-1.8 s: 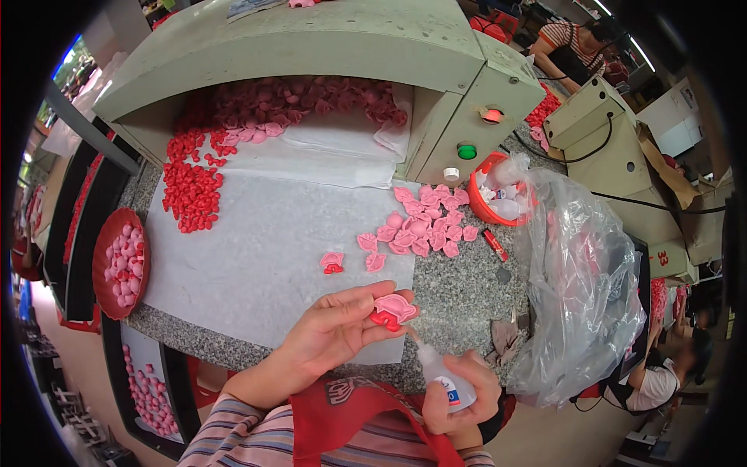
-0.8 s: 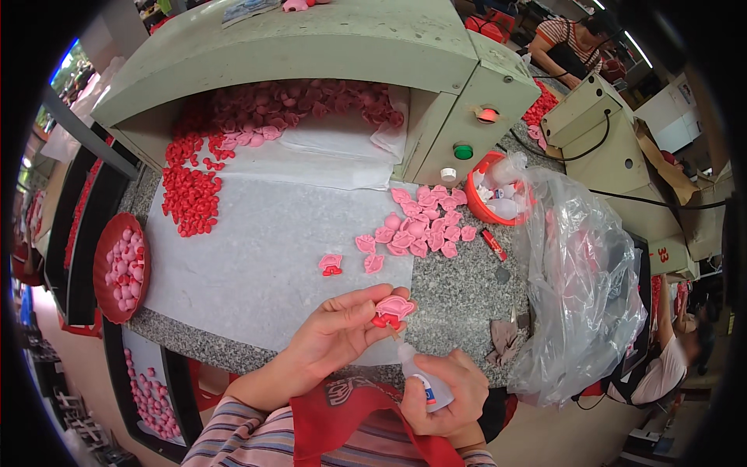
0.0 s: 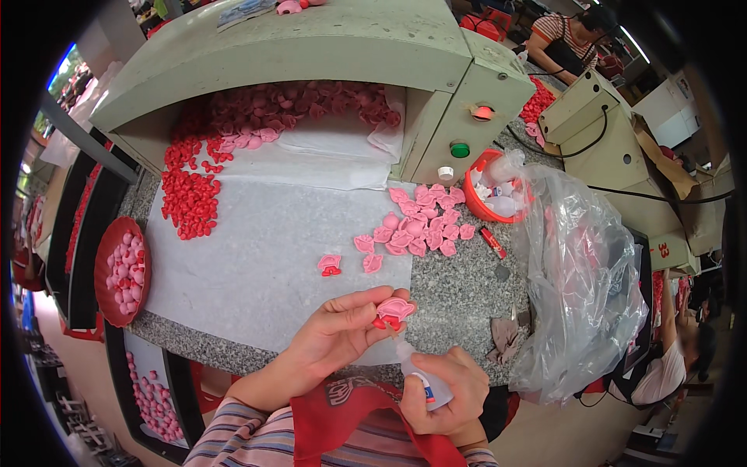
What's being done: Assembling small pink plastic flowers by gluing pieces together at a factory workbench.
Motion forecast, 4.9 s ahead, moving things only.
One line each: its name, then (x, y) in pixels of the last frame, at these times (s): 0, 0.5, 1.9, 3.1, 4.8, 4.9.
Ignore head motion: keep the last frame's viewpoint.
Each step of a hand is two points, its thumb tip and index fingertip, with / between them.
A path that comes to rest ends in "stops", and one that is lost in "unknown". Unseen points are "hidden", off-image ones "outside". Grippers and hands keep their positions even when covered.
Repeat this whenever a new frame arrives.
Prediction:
small white glue bottle: (425, 379) (426, 381) (444, 372) (445, 370) (435, 377) (435, 377)
pink plastic shell with red base: (392, 311) (394, 312) (386, 315) hidden (378, 307) (378, 307)
right hand: (409, 373)/(423, 353) (410, 375)/(423, 355) (427, 366)/(441, 348) (430, 365)/(445, 346) (419, 374)/(433, 353) (419, 374)/(433, 353)

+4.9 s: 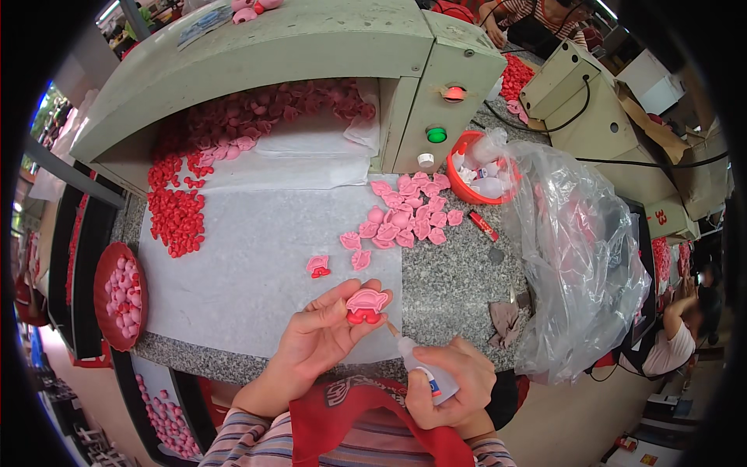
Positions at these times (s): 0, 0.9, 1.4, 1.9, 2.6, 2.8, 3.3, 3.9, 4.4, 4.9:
small white glue bottle: (428, 372) (421, 383) (420, 382) (415, 384) (410, 382) (415, 380) (493, 269) (497, 263) stops
pink plastic half shell: (437, 236) (437, 236) (437, 236) (437, 236) (437, 236) (437, 236) (437, 236) (441, 235) (431, 279) (428, 282)
left hand: (340, 308)/(355, 278) (341, 309)/(355, 281) (338, 307)/(356, 283) (343, 311)/(358, 286) (341, 311)/(357, 286) (344, 310)/(359, 285) (337, 299)/(350, 274) (346, 299)/(359, 277) (343, 296)/(358, 278) (347, 290)/(365, 275)
right hand: (414, 370)/(425, 348) (407, 379)/(415, 358) (407, 378)/(415, 356) (401, 378)/(407, 356) (398, 376)/(404, 355) (399, 375)/(406, 354) (483, 275)/(492, 262) (438, 246)/(448, 232) (442, 276)/(453, 266) (426, 296)/(436, 276)

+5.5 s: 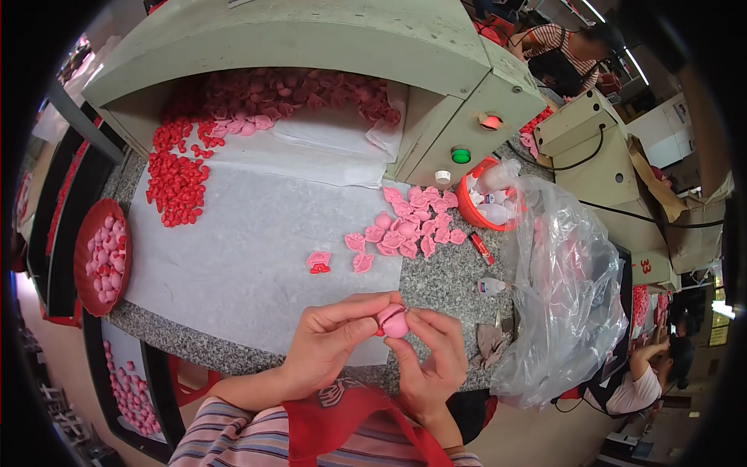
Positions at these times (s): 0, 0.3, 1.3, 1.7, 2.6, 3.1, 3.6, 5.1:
pink plastic shell with red base: (388, 316) (390, 318) (393, 326) (392, 327) (388, 329) (389, 332) (392, 343) (382, 336)
pink plastic half shell: (396, 326) (394, 327) (397, 330) (397, 331) (410, 330) (416, 331) (416, 346) (422, 340)
left hand: (368, 324)/(386, 299) (372, 328)/(388, 303) (383, 345)/(399, 309) (383, 344)/(397, 313) (383, 341)/(399, 323) (385, 345)/(393, 325) (386, 359)/(387, 350) (361, 343)/(367, 327)
right hand: (389, 339)/(408, 316) (390, 340)/(409, 318) (393, 340)/(409, 326) (394, 339)/(406, 330) (391, 338)/(400, 336) (388, 343)/(403, 345) (380, 353)/(400, 355) (385, 358)/(406, 341)

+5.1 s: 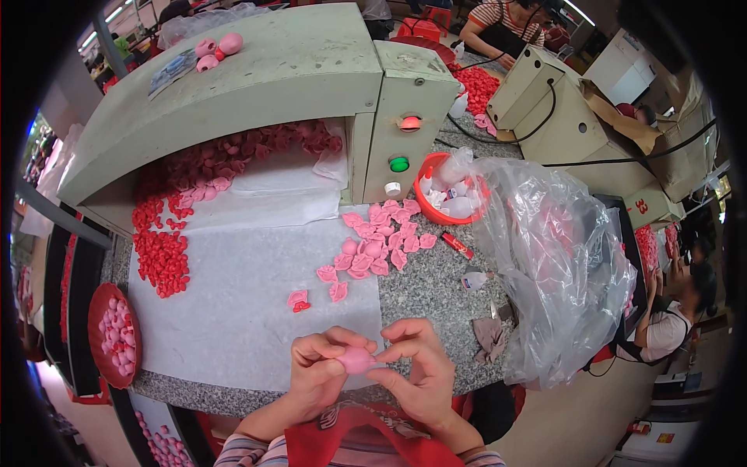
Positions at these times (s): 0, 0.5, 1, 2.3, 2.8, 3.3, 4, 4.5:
pink plastic shell with red base: (355, 358) (355, 359) (360, 361) (376, 342) (389, 373) (384, 367) (384, 381) (343, 323)
pink plastic half shell: (358, 361) (358, 361) (363, 363) (380, 344) (391, 367) (379, 365) (377, 381) (346, 329)
left hand: (335, 369)/(335, 353) (339, 368)/(338, 354) (344, 368)/(342, 359) (358, 351)/(366, 331) (368, 386)/(396, 352) (387, 392)/(392, 359) (390, 389)/(386, 370) (319, 316)/(347, 305)
right hand: (365, 377)/(379, 358) (370, 370)/(379, 357) (366, 377)/(382, 360) (387, 352)/(392, 339) (405, 360)/(373, 354) (402, 344)/(384, 318) (351, 408)/(358, 349) (354, 364)/(378, 343)

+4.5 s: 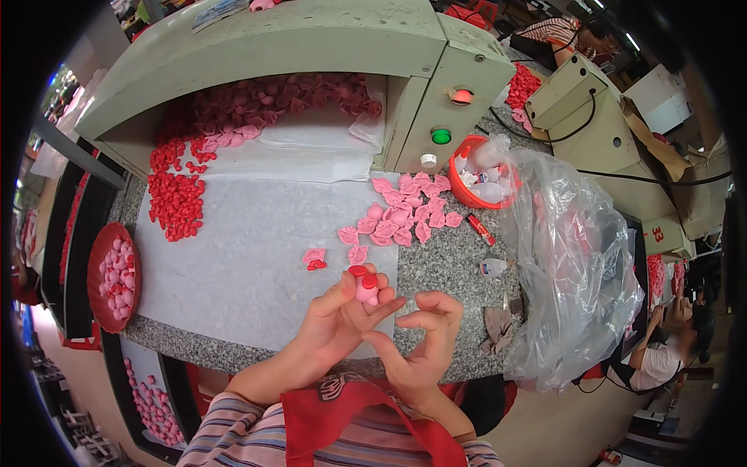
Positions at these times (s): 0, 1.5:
pink plastic shell with red base: (365, 286) (359, 304)
pink plastic half shell: (368, 293) (363, 310)
left hand: (343, 275)/(372, 269) (329, 293)/(365, 304)
right hand: (369, 332)/(399, 312) (359, 320)/(374, 318)

